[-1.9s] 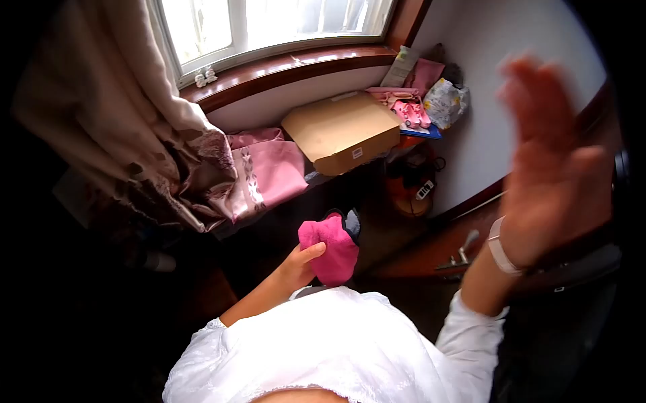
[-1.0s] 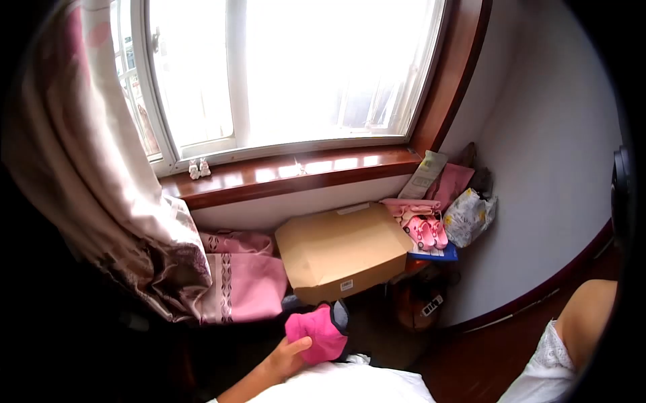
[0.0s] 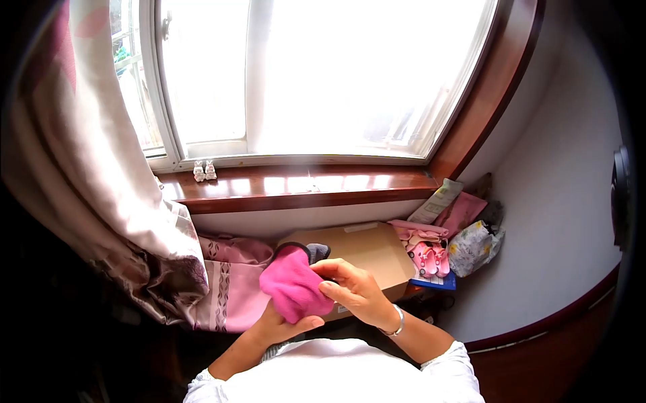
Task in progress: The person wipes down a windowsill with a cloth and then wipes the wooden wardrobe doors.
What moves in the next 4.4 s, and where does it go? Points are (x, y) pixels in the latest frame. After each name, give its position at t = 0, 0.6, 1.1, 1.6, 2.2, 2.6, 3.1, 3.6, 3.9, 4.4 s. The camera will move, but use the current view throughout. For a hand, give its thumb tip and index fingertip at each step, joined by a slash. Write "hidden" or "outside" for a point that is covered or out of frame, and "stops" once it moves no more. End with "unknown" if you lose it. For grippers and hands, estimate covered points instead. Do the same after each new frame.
pink and grey cleaning cloth: (295, 282) (261, 261) (324, 213) (361, 186) (389, 181) (392, 180) (363, 183) (277, 181) (250, 180) (262, 180)
left hand: (321, 324)/(314, 284) (233, 278)/(255, 247) (271, 221)/(273, 213) (341, 171)/(338, 154) (382, 204)/(378, 180) (388, 194)/(384, 174) (352, 195)/(359, 185) (262, 184)/(264, 175) (214, 186)/(199, 168) (224, 173)/(206, 158)
right hand: (317, 288)/(313, 273) (282, 254)/(276, 248) (374, 191)/(368, 185) (387, 164)/(388, 155) (383, 186)/(386, 175) (392, 182)/(397, 170) (367, 192)/(366, 182) (274, 186)/(268, 169) (241, 200)/(236, 182) (249, 199)/(246, 179)

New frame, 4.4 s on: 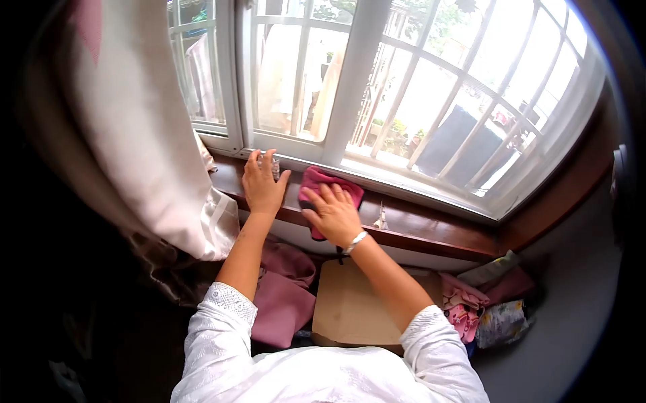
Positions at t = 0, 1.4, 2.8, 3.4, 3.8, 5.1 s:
pink and grey cleaning cloth: (329, 195) (348, 140) (404, 215) (444, 227) (334, 207) (422, 227)
right hand: (307, 212)/(311, 188) (336, 155)/(321, 143) (406, 226)/(406, 211) (442, 235)/(445, 224) (342, 216)/(339, 201) (422, 229)/(427, 220)

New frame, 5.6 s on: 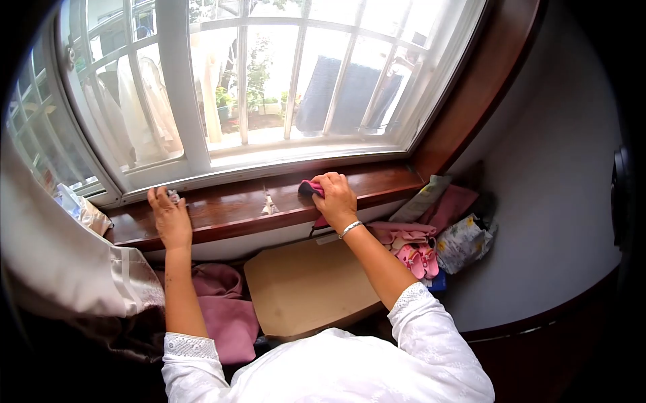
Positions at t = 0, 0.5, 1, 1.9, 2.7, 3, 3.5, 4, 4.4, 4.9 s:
pink and grey cleaning cloth: (314, 191) (314, 191) (278, 215) (160, 218) (299, 284) (322, 299) (340, 303) (383, 328) (405, 323) (423, 270)
white rabbit pair figurine: (171, 197) (204, 188) stops
brown cardboard box with lid: (313, 287) (313, 287) (313, 287) (313, 287) (313, 287) (313, 287) (313, 287) (320, 282) (330, 283) (328, 259)
left hand: (179, 199)/(163, 188) (217, 191)/(198, 179) (251, 240)/(224, 216) (165, 224)/(164, 210) (295, 326)/(273, 294) (305, 335)/(289, 303) (305, 337)/(287, 313) (293, 345)/(282, 342) (287, 340)/(290, 332) (271, 270)/(275, 266)
right hand: (315, 194)/(315, 184) (316, 193)/(316, 183) (275, 208)/(273, 195) (224, 287)/(217, 271) (311, 287)/(302, 272) (341, 306)/(326, 297) (349, 297)/(343, 287) (379, 315)/(375, 307) (408, 303)/(397, 297) (430, 233)/(415, 236)

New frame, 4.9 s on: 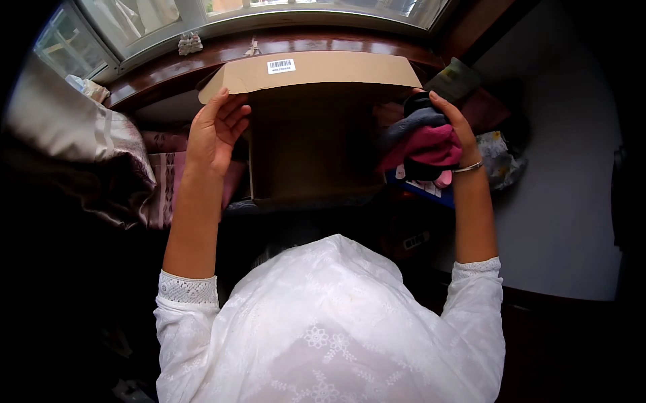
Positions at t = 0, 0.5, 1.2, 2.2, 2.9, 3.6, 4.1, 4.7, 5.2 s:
pink and grey cleaning cloth: (422, 143) (427, 190) (258, 258) (127, 251) (118, 248) (105, 256) stops
brown cardboard box with lid: (313, 116) (312, 138) (285, 157) stops
brown wooden comb: hidden hidden hidden hidden hidden (98, 275) (108, 268) (102, 263) (77, 244)
left hand: (223, 92)/(232, 93) (231, 151)/(239, 151) (234, 251)/(239, 246) (180, 348)/(184, 343) (110, 272)/(107, 274) (98, 278)/(102, 276) (117, 289)/(121, 281) (110, 273)/(115, 274) (73, 241)/(77, 239)
right hand: (434, 94)/(415, 94) (425, 161)/(408, 172) (252, 251)/(248, 241) (124, 253)/(115, 244) (125, 258)/(118, 250) (114, 270)/(105, 261) (112, 282)/(117, 279) (108, 273)/(112, 279) (110, 278)/(112, 274)

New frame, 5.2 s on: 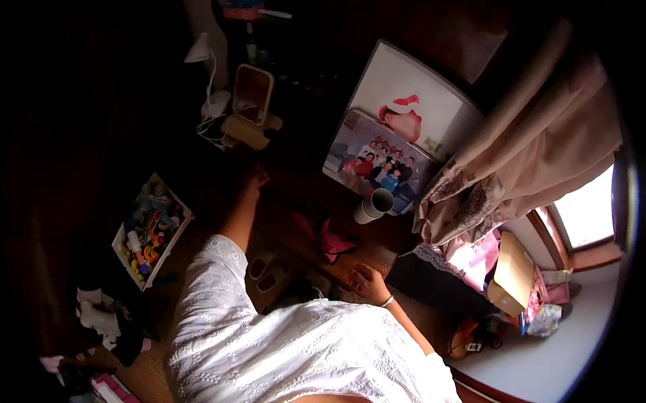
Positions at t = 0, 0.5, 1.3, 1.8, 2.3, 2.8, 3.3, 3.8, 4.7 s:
pink and grey cleaning cloth: (329, 239) (329, 239) (292, 186) (346, 259) (354, 309) (330, 349) (263, 398) outside outside
brown wooden comb: (256, 169) (241, 146) hidden hidden hidden hidden hidden hidden hidden
left hand: (258, 162)/(259, 164) (253, 151)/(250, 151) (306, 177)/(295, 165) (336, 266)/(342, 242) (352, 311)/(348, 304) (315, 351)/(311, 343) (256, 397)/(252, 389) outside unknown
right hand: (353, 274)/(351, 268) (351, 275)/(346, 271) (342, 276)/(337, 271) (351, 286)/(356, 269) (352, 315)/(351, 309) (344, 340)/(342, 342) (267, 397)/(262, 392) outside outside

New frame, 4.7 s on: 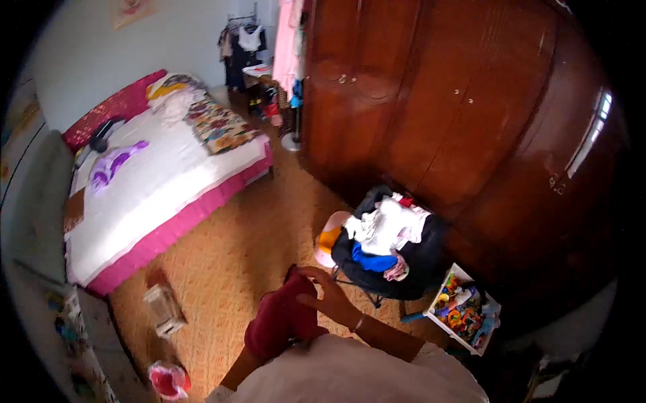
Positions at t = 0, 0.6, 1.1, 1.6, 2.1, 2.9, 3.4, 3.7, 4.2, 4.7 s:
pink and grey cleaning cloth: (283, 315) (241, 191) (260, 127) (308, 78) (326, 53) (334, 11) (326, 41) (323, 16) (315, 28) (324, 67)
left hand: (293, 312)/(296, 292) (231, 177)/(247, 177) (236, 124)/(248, 125) (289, 70)/(288, 71) (315, 41)/(318, 41) (334, 7)/outside (325, 44)/(326, 35) (323, 11)/(319, 4) (314, 28)/(311, 21) (318, 71)/(318, 67)
right hand: (302, 294)/(303, 271) (258, 174)/(258, 171) (270, 111)/(268, 113) (324, 69)/(325, 70) (343, 49)/(344, 50) (338, 6)/outside (328, 46)/(324, 38) (323, 13)/(321, 6) (312, 24)/(310, 18) (320, 67)/(318, 61)

